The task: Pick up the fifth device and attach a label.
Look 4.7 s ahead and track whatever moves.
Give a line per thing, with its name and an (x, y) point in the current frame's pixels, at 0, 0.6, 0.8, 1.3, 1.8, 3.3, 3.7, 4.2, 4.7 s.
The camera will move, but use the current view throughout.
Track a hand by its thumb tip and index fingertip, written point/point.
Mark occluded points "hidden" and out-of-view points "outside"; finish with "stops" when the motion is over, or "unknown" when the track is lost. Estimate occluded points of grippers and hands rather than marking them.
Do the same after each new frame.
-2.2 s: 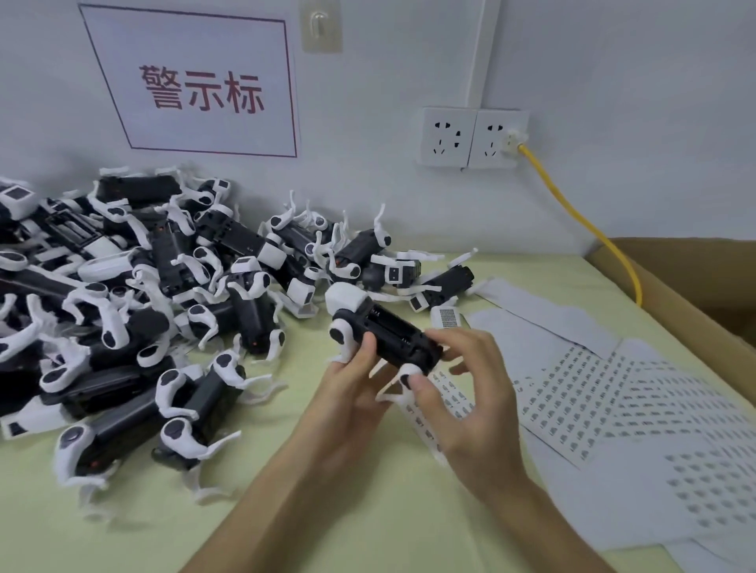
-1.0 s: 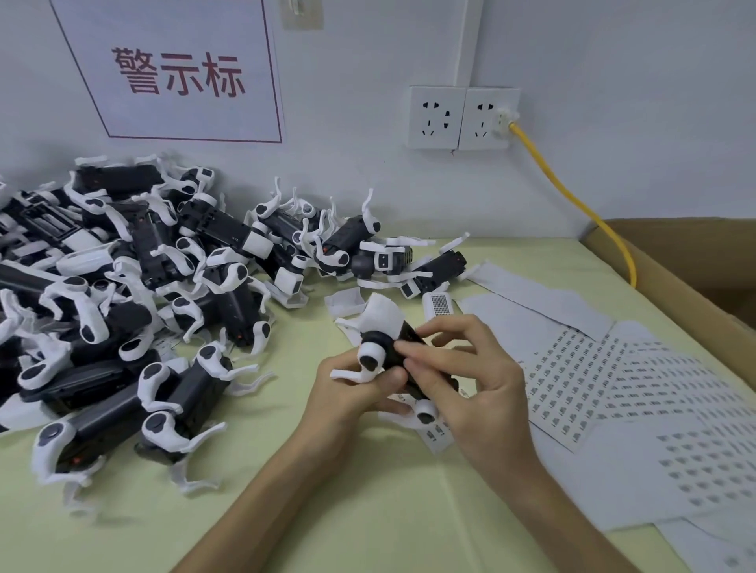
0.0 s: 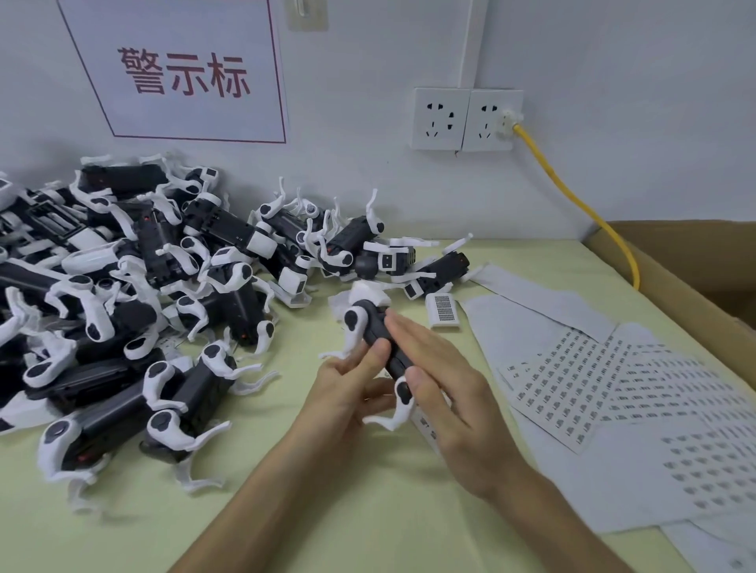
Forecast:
black and white toy robot dog: (385, 340) (315, 311) (308, 310) (318, 314) (366, 339) (405, 366) (404, 370) (376, 343) (376, 343)
narrow white label sheet: (422, 423) (422, 423) (407, 376) (409, 364) (415, 344) (460, 426) (454, 422) (386, 377) (424, 393)
small white sticker label: hidden hidden hidden hidden hidden hidden (441, 341) (464, 312) (454, 323)
left hand: (398, 341)/(414, 347) (303, 299)/(326, 307) (304, 298)/(328, 311) (304, 297)/(328, 294) (366, 319)/(395, 310) (405, 348)/(424, 339) (406, 357)/(421, 347) (381, 337)/(382, 345) (369, 322)/(400, 321)
right hand: (407, 366)/(390, 317) (439, 349)/(422, 337) (421, 379)/(436, 348) (445, 357)/(438, 338) (439, 341)/(446, 320) (442, 346)/(438, 349) (443, 342)/(447, 353) (465, 317)/(461, 329) (462, 321)/(457, 332)

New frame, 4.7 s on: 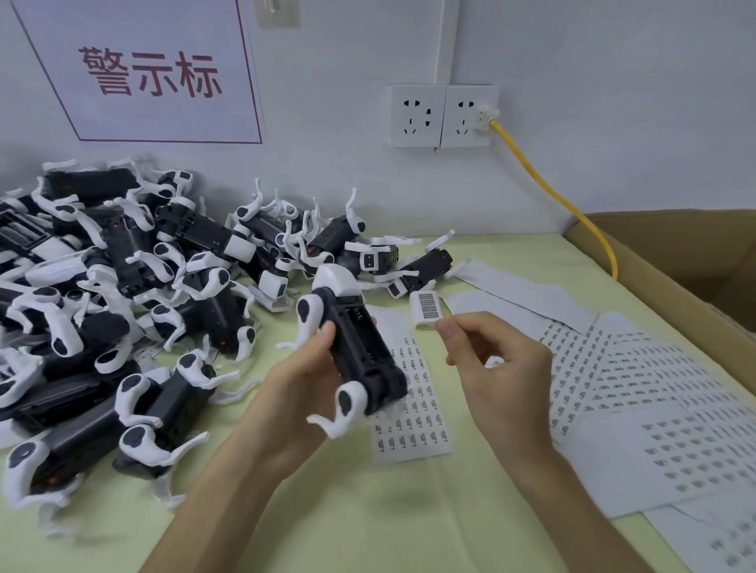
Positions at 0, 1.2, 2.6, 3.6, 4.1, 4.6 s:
black and white toy robot dog: (357, 345) (354, 345) (352, 325) (349, 327) stops
small white sticker label: (436, 321) (404, 346) (376, 351) stops
left hand: (347, 325)/(382, 322) (342, 321)/(379, 308) (370, 347)/(360, 342) (374, 354)/(366, 337) (374, 352)/(365, 341) (366, 350)/(355, 350)
right hand: (443, 319)/(439, 330) (414, 346)/(413, 352) (391, 365)/(379, 351) (397, 370)/(378, 347) stops

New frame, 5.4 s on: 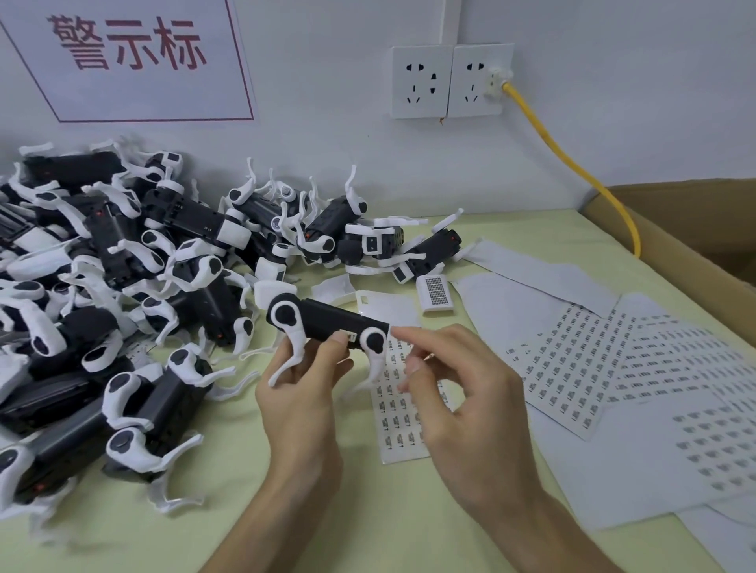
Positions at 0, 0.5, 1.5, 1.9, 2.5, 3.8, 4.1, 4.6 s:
black and white toy robot dog: (328, 321) (332, 316) (326, 306) (326, 309) (338, 306) (365, 308) (416, 296) (688, 237)
small white sticker label: (351, 337) (355, 329) hidden hidden hidden (365, 339) (426, 297) hidden
left hand: (343, 334)/(335, 343) (353, 332)/(352, 337) (360, 327)/(358, 319) (339, 323)/(349, 316) (363, 325)/(373, 314) (325, 316)/(374, 315) (364, 340)/(398, 340) (399, 375)/(415, 371)
right hand: (416, 360)/(393, 329) (382, 368)/(392, 300) (376, 376)/(389, 302) (374, 384)/(384, 316) (362, 393)/(389, 321) (370, 381)/(397, 318) (433, 312)/(413, 320) (702, 242)/(667, 244)

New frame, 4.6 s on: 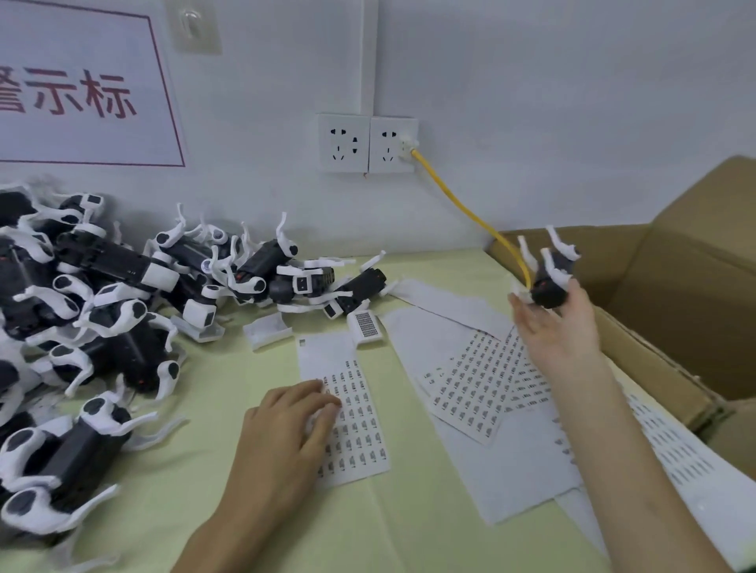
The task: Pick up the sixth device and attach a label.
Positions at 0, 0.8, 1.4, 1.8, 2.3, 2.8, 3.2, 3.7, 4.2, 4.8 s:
black and white toy robot dog: (358, 292) (358, 292) (353, 289) (371, 324) (302, 381) (261, 343) (250, 345) (253, 348) (307, 379) (295, 373)
left hand: (328, 405)/(343, 400) (333, 402)/(346, 396) (332, 400)/(346, 393) (334, 391)/(326, 352) (299, 363)/(325, 365) (259, 354)/(285, 336) (258, 346)/(287, 325) (264, 349)/(286, 327) (302, 363)/(343, 372) (284, 362)/(328, 366)
right hand: (558, 278)/(538, 280) (528, 292)/(518, 281) (365, 294)/(359, 297) (402, 260)/(386, 271) (344, 318)/(329, 311) (275, 393)/(300, 317) (271, 389)/(291, 328) (279, 381)/(287, 329) (302, 355)/(309, 354) (300, 368)/(301, 348)

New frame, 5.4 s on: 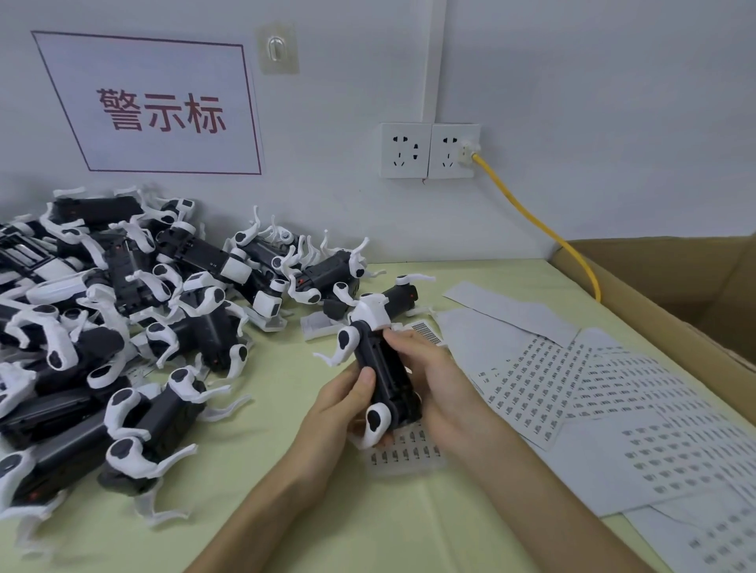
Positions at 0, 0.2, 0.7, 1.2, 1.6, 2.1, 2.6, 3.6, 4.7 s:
black and white toy robot dog: (383, 364) (383, 365) (359, 351) (372, 361) (371, 355) (359, 349) (331, 335) (270, 334) (258, 335)
narrow white label sheet: (402, 444) (402, 444) (402, 444) (402, 444) (402, 444) (402, 444) (402, 444) (403, 426) (399, 360)
left hand: (375, 368)/(402, 381) (373, 367)/(401, 372) (350, 343)/(385, 343) (367, 354)/(393, 356) (368, 353)/(392, 355) (349, 341)/(388, 346) (338, 339)/(365, 333) (281, 331)/(308, 336) (288, 325)/(311, 321)
right hand: (380, 332)/(372, 343) (385, 331)/(366, 350) (362, 349)/(361, 335) (362, 336)/(372, 345) (372, 337)/(374, 341) (375, 330)/(375, 344) (377, 341)/(372, 333) (380, 400)/(389, 368) (412, 312)/(407, 305)

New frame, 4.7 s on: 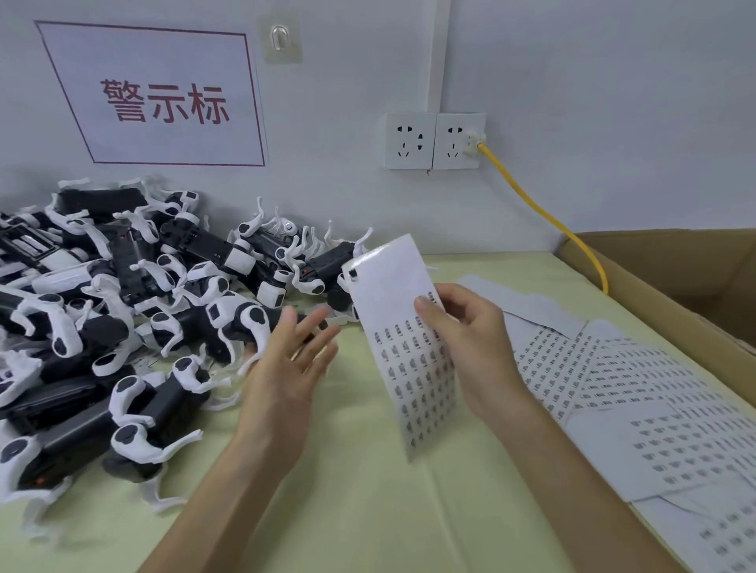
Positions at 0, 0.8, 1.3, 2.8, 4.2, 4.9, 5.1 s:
black and white toy robot dog: (262, 323) (276, 313) (284, 306) (290, 316) (285, 303) (300, 309) (292, 306)
narrow white label sheet: (404, 343) (350, 373) (357, 379) (377, 384) (397, 390) stops
small white sticker label: hidden hidden hidden (393, 323) (360, 330) (328, 368) (332, 342)
left hand: (291, 313)/(315, 309) (353, 347)/(343, 318) (360, 350)/(334, 315) (333, 347)/(311, 314) (329, 331)/(316, 307) (309, 313)/(311, 328) (294, 309)/(308, 316)
right hand: (417, 301)/(412, 293) (367, 336)/(368, 313) (378, 333)/(379, 329) (389, 317)/(386, 325) (373, 328)/(369, 339) (373, 324)/(375, 334) (370, 326)/(368, 334)

